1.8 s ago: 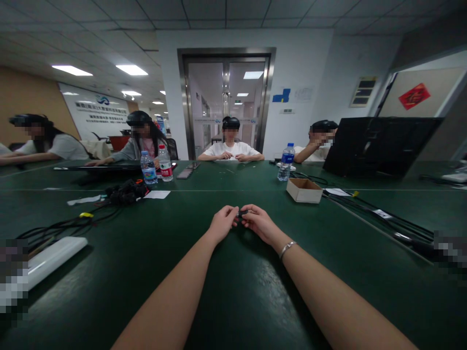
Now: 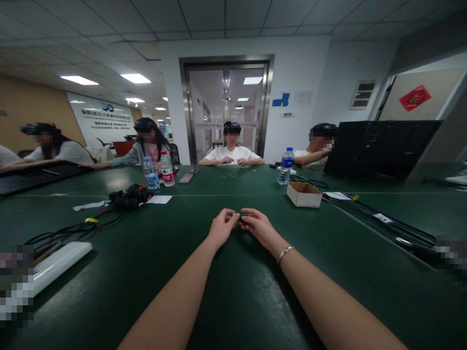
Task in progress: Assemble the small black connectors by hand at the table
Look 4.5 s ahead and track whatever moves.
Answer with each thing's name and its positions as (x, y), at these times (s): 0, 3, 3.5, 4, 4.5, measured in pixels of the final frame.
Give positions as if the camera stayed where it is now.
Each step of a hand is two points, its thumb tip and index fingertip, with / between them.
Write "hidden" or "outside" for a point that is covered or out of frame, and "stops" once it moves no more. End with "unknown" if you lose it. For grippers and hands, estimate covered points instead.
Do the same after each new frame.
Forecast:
black connector with metal tip: (239, 218) hidden (90, 257) stops
black connector with metal tip: (406, 244) hidden (236, 230) (244, 227) (244, 227)
left hand: (238, 215)/(236, 216) (106, 244)/(107, 240) (152, 229)/(155, 219) (240, 230)/(240, 227) (234, 228)/(232, 223)
right hand: (241, 218)/(243, 212) (251, 233)/(248, 232) (235, 232)/(232, 230) (245, 235)/(239, 225) (245, 232)/(239, 224)

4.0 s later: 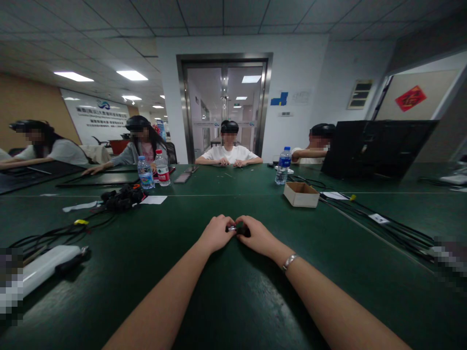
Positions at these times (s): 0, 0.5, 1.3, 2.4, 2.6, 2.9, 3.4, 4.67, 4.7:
left hand: (235, 230)/(235, 227) (230, 228)/(228, 223) (231, 227)/(230, 225) (230, 222)/(230, 227) (231, 223)/(230, 226) (233, 227)/(232, 223) (231, 225)/(228, 215) stops

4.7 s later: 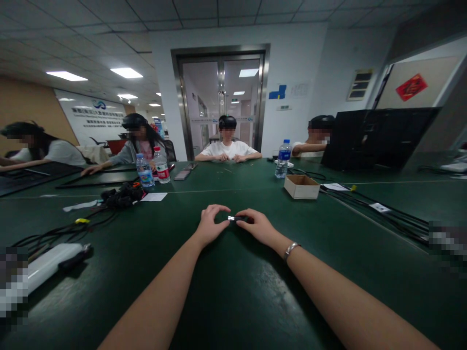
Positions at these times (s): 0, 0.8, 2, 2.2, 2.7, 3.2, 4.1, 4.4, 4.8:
left hand: (229, 220)/(229, 213) (231, 219)/(230, 214) (232, 223)/(231, 214) (232, 218)/(230, 223) (234, 221)/(233, 220) (233, 224)/(231, 221) (232, 217)/(231, 219) (230, 215)/(229, 223) (231, 215)/(230, 224)

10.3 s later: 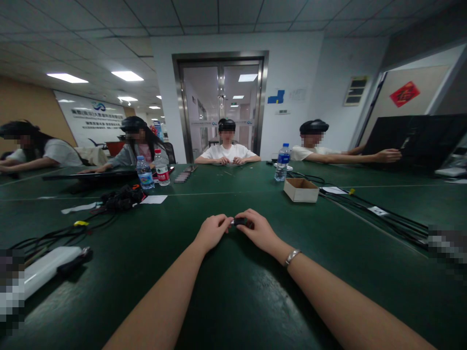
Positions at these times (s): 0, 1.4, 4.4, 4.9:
black connector with metal tip: (75, 261) (75, 261) (100, 255) hidden
left hand: (231, 217)/(229, 230) (234, 220)/(235, 221) (101, 258)/(107, 254) (92, 255)/(92, 257)
right hand: (238, 226)/(235, 219) (240, 223)/(236, 219) (392, 224)/(396, 235) (392, 225)/(396, 237)

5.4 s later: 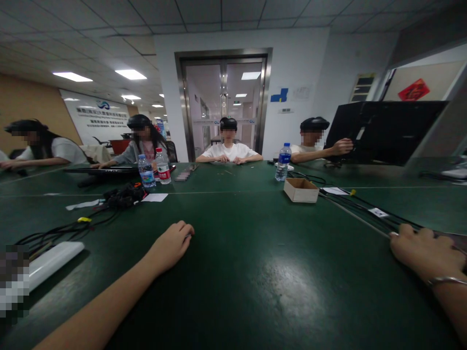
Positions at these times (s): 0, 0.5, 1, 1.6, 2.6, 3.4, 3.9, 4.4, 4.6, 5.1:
black connector with metal tip: hidden hidden (225, 208) (232, 212) (235, 213) (233, 211) (232, 211) (228, 214) stops
left hand: (191, 237)/(195, 236) (233, 217)/(236, 219) (221, 200)/(222, 203) (226, 203)/(223, 202) (229, 207)/(227, 202) stops
right hand: (394, 223)/(399, 234) (333, 205)/(337, 200) (219, 213)/(221, 214) (231, 216)/(229, 212) (232, 214)/(231, 210) (232, 214)/(230, 211) (231, 213)/(227, 212) stops

